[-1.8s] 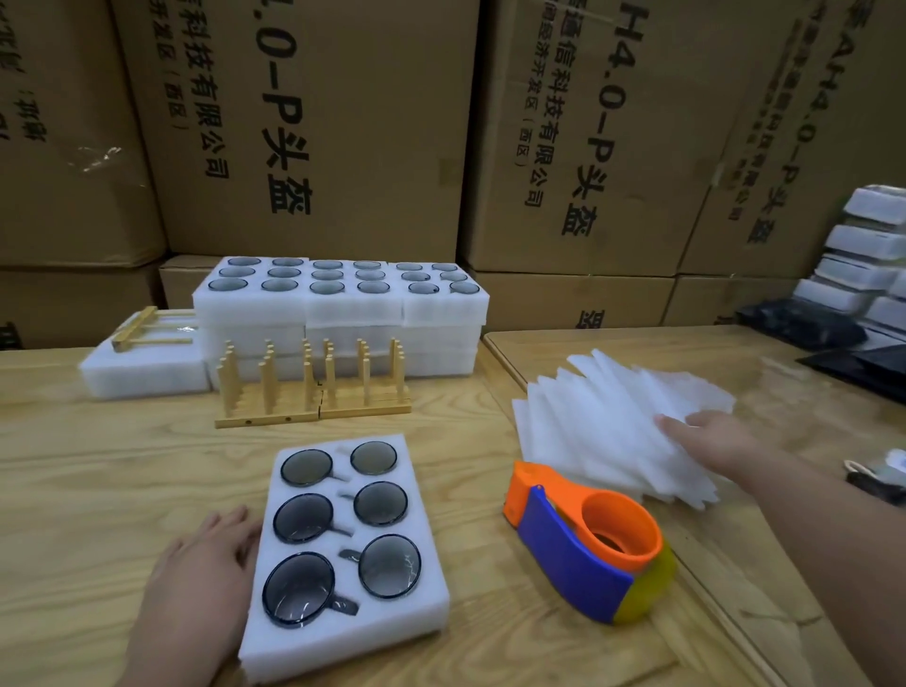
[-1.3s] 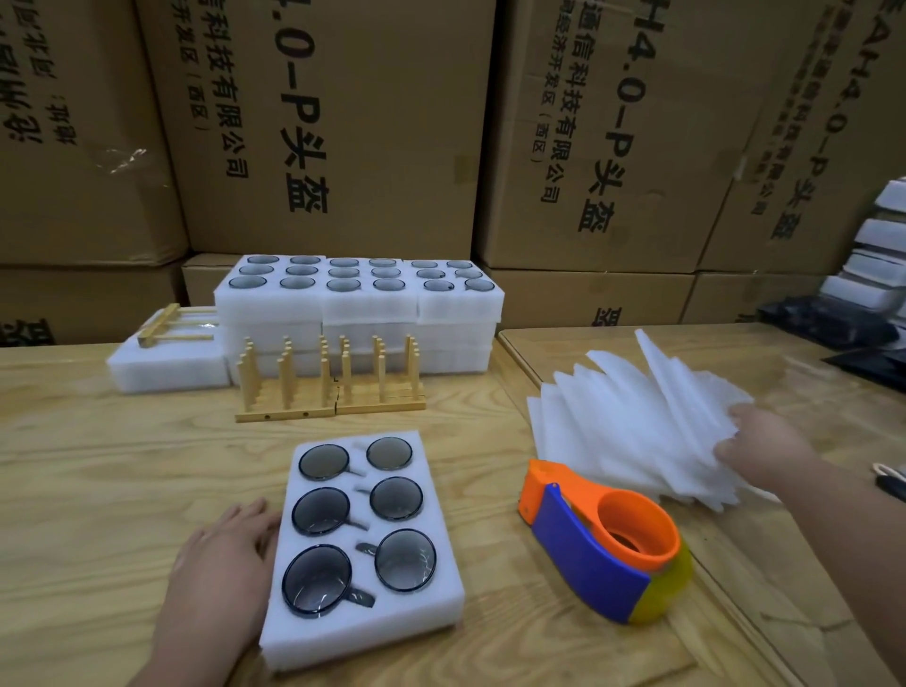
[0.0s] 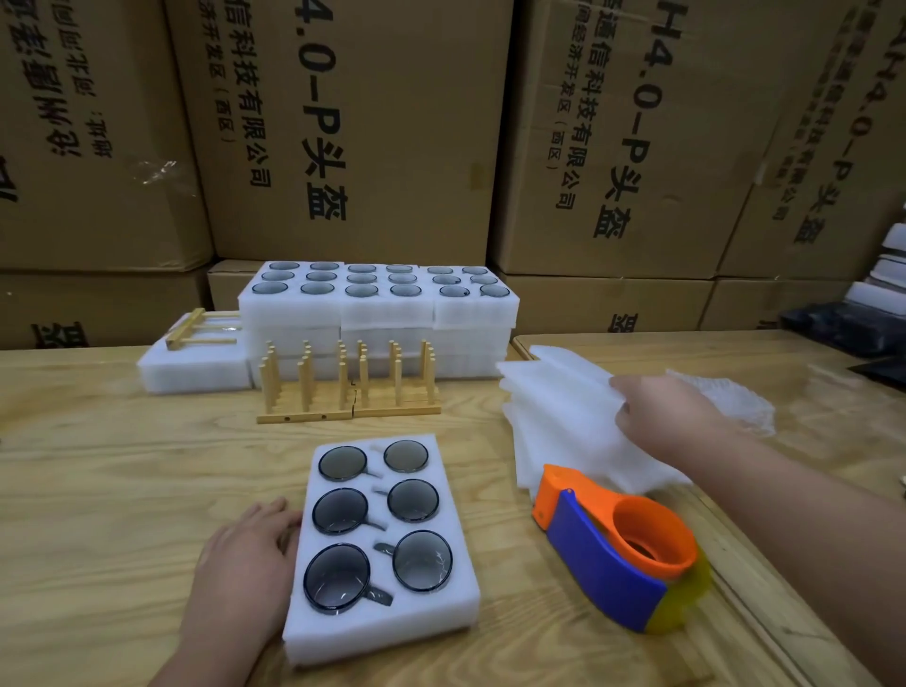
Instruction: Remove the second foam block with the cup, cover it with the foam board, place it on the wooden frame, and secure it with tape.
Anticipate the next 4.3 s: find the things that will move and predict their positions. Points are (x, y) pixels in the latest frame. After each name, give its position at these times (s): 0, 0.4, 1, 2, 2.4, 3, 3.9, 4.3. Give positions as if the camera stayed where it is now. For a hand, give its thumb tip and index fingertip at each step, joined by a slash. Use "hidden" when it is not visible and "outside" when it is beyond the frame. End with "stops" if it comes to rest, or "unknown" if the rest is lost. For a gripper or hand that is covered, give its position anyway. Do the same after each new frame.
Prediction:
white foam block with six glass cups: (379, 545) (379, 545) (379, 545) (379, 545) (379, 545) (390, 557) (393, 561) (394, 564)
thin white foam sheet: (592, 382) (525, 318) (405, 486) (407, 505) (402, 515) (394, 513) (393, 522) (393, 523)
left hand: (303, 530)/(309, 502) (297, 529)/(309, 505) (293, 530)/(315, 517) (292, 522)/(312, 504) (290, 502)/(312, 485) (324, 511)/(310, 470) (329, 534)/(316, 483) (325, 521)/(323, 479)
right hand: (637, 405)/(614, 398) (584, 360)/(564, 332) (387, 582)/(392, 556) (432, 480)/(447, 486) (439, 476)/(444, 484) (437, 478)/(446, 456) (435, 520)/(435, 460) (438, 515)/(422, 469)

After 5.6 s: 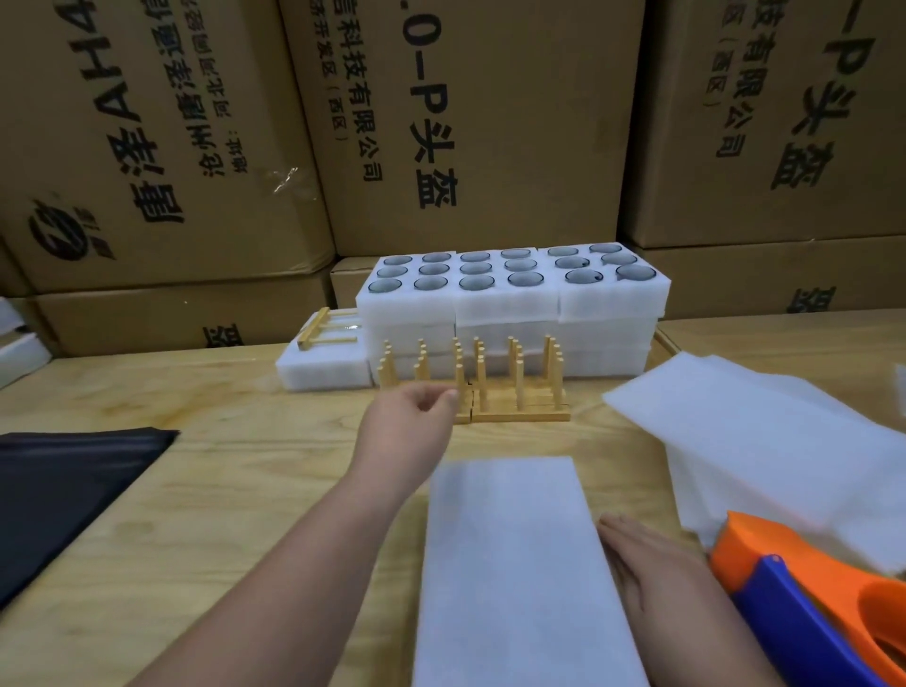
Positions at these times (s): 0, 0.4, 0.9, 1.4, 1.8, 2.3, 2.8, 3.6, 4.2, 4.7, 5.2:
wooden rack with three pegs: (423, 394) (425, 403) (411, 402) (412, 349) (492, 488) (506, 537) (506, 538) (498, 549) stops
orange and blue tape dispenser: (821, 609) (821, 609) (821, 609) (821, 609) (821, 609) (821, 609) (821, 609) (821, 609) (821, 609) (849, 618) (804, 552)
left hand: (451, 389)/(458, 391) (428, 405)/(416, 420) (410, 391)/(409, 401) (425, 349)/(432, 342) (504, 470)/(518, 458) (498, 517)/(482, 533) (510, 511)/(528, 509) (374, 571)/(386, 523) (390, 573)/(395, 530) (388, 572)/(393, 532) (390, 564)/(390, 527)
right hand: (612, 593)/(588, 537) (625, 633)/(595, 565) (615, 564)/(578, 514) (613, 562)/(583, 523) (608, 561)/(582, 526) (615, 561)/(584, 524) (620, 563)/(584, 522) (616, 564)/(580, 524) (789, 615)/(730, 583) (780, 657)/(884, 686) outside/(799, 582)

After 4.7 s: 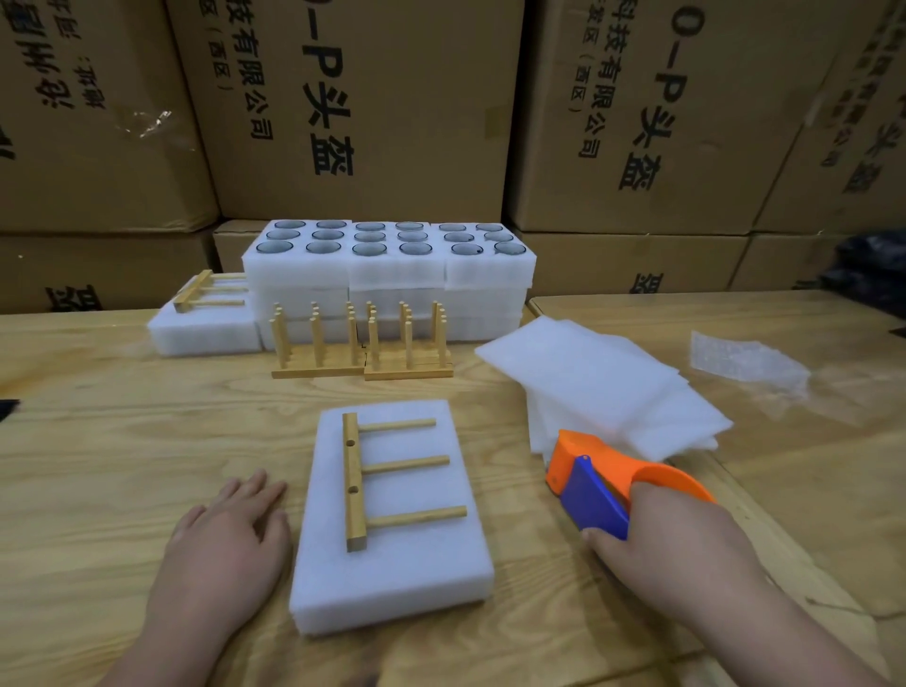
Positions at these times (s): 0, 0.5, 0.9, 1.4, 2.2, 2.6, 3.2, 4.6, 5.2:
orange and blue tape dispenser: (633, 499) (588, 437) (507, 418) (515, 431) (508, 481) (499, 490) (484, 486) (540, 441) (517, 370)
left hand: (276, 510)/(282, 477) (277, 499)/(278, 469) (489, 579)/(406, 378) (423, 542)/(397, 387) (441, 515)/(463, 384) (394, 448)/(427, 425) (394, 428)/(413, 428) (262, 336)/(272, 375) (237, 406)/(243, 429)
right hand: (580, 522)/(638, 528) (587, 470)/(567, 441) (571, 390)/(488, 369) (517, 464)/(461, 444) (484, 588)/(482, 498) (476, 615)/(476, 541) (474, 614)/(482, 541) (533, 405)/(565, 447) (465, 337)/(523, 357)

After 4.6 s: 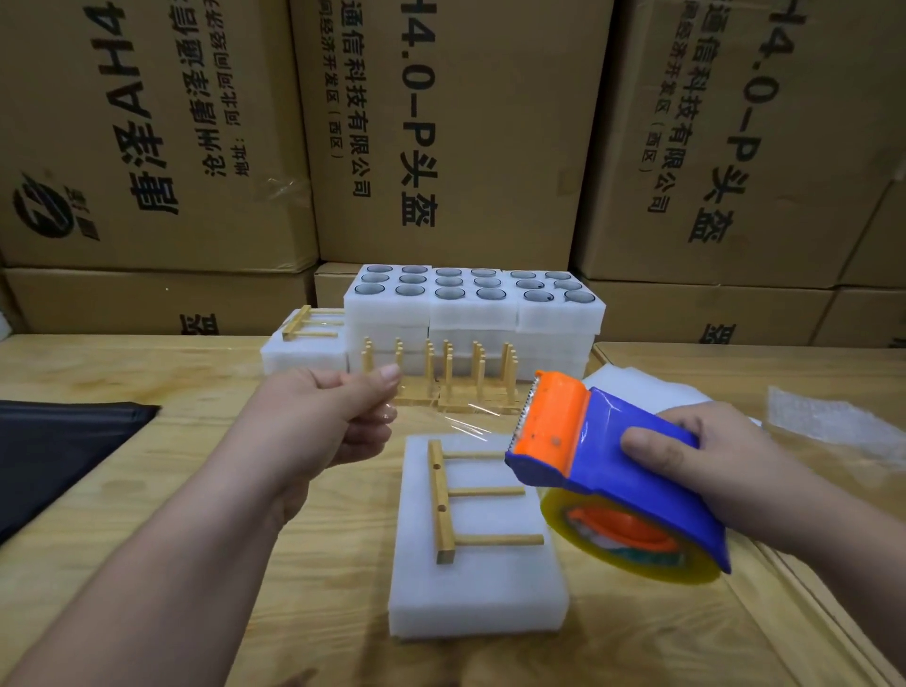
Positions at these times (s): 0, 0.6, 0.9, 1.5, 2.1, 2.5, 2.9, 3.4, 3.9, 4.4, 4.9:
orange and blue tape dispenser: (619, 479) (588, 411) (555, 406) (548, 415) (549, 423) (558, 430) (568, 450) (631, 462) (678, 473) (631, 480) (569, 492)
left hand: (400, 369)/(398, 400) (351, 425)/(353, 445) (356, 457)/(360, 478) (380, 503)/(379, 530) (392, 521)/(384, 532) (489, 477)/(440, 413) (520, 506)/(466, 422) (517, 509)/(470, 429) (517, 509)/(470, 433) (518, 509)/(469, 434) (523, 508)/(477, 433)
right hand: (626, 442)/(649, 484) (561, 380)/(606, 401) (516, 394)/(568, 400) (516, 396)/(556, 406) (516, 405)/(552, 415) (524, 420)/(566, 422) (534, 425)/(569, 439) (607, 440)/(650, 451) (630, 450)/(679, 463) (549, 476)/(599, 448) (517, 438)/(533, 444)

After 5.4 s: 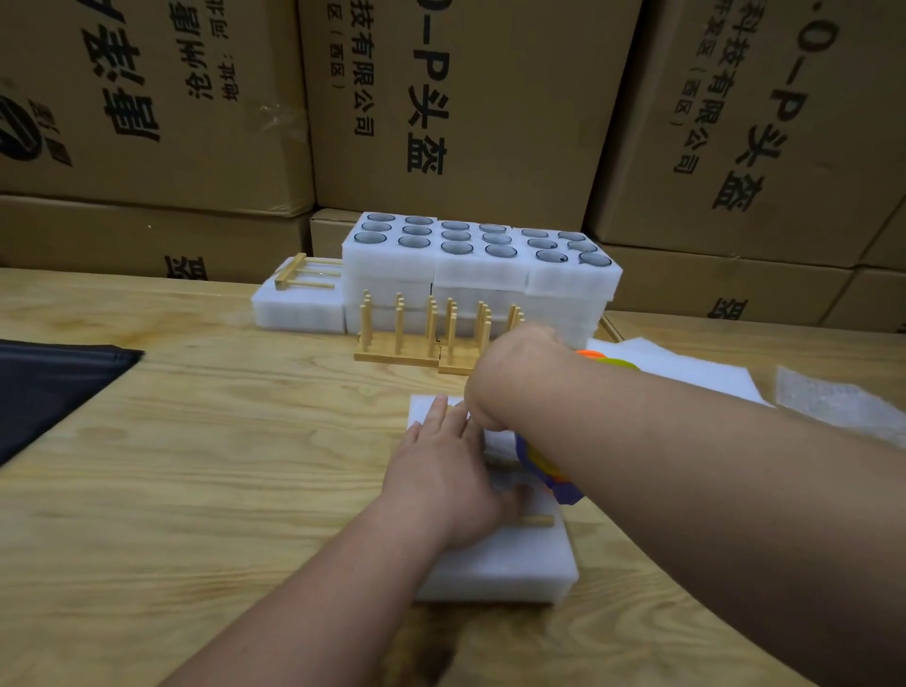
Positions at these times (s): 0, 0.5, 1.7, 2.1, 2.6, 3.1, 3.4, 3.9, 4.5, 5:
wooden rack with three pegs: (488, 470) (488, 470) (488, 470) (488, 470) (488, 470) (488, 470) (488, 470) (488, 470) (470, 462) (470, 463)
orange and blue tape dispenser: (563, 450) (607, 460) (720, 557) (729, 604) (728, 609) (727, 615) (721, 609) (779, 588) (695, 543) (695, 543)
left hand: (537, 477)/(488, 395) (529, 480)/(477, 398) (569, 461)/(543, 366) (679, 580)/(681, 502) (600, 561)/(632, 531) (642, 609)/(645, 537) (661, 628)/(672, 549) (509, 543)/(523, 529) (415, 463)/(401, 446) (416, 440)/(414, 432)
right hand: (506, 407)/(509, 397) (504, 377)/(516, 372) (724, 601)/(732, 524) (768, 670)/(741, 549) unknown

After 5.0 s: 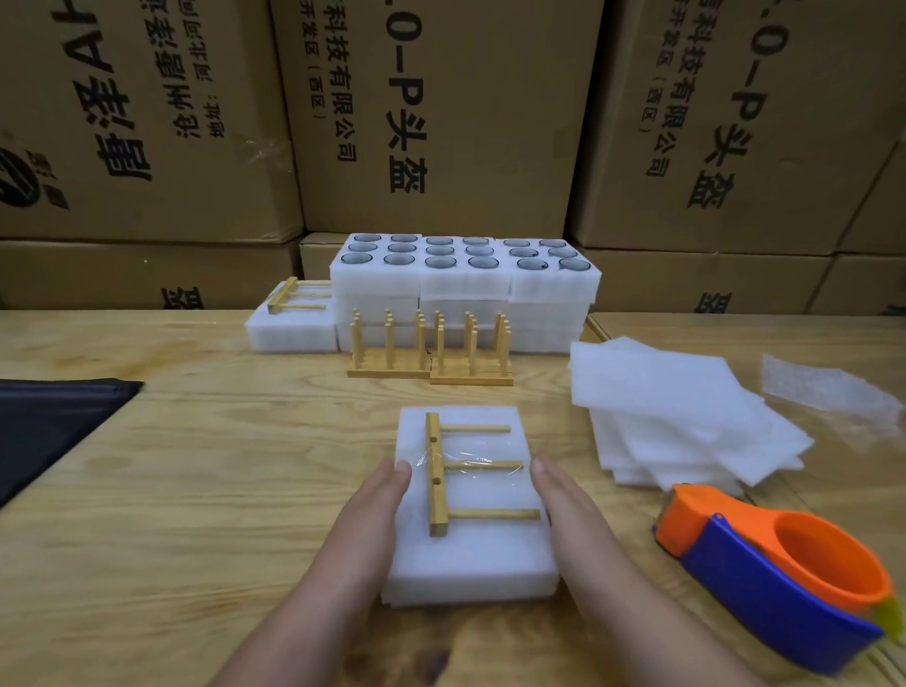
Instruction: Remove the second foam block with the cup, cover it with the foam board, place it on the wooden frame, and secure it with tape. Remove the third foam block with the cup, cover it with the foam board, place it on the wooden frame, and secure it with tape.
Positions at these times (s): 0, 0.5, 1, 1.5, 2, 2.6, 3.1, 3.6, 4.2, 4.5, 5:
white foam block with six glass cups: (467, 511) (414, 517) (273, 519) (277, 485) (254, 411) (262, 373) stops
thin white foam sheet: (466, 484) (413, 490) (273, 490) (278, 462) (253, 393) (262, 357) stops
wooden rack with three pegs: (457, 467) (404, 473) (257, 477) (271, 449) (250, 384) (257, 351) stops
left hand: (402, 449)/(404, 442) (357, 472)/(352, 463) (289, 499)/(263, 437) (380, 573)/(351, 494) (328, 452)/(303, 397) (316, 416)/(297, 367) (357, 437)/(332, 386) (458, 484)/(448, 445) (468, 494)/(465, 445) (472, 489)/(465, 438) (473, 484)/(463, 436)
right hand: (532, 459)/(530, 443) (474, 484)/(462, 461) (377, 460)/(397, 425) (462, 478)/(483, 440) (464, 475)/(482, 442) (464, 480)/(482, 445) (464, 480)/(482, 447) (467, 478)/(480, 447) (478, 372)/(489, 389) (544, 282)/(540, 250) (536, 288)/(535, 269)

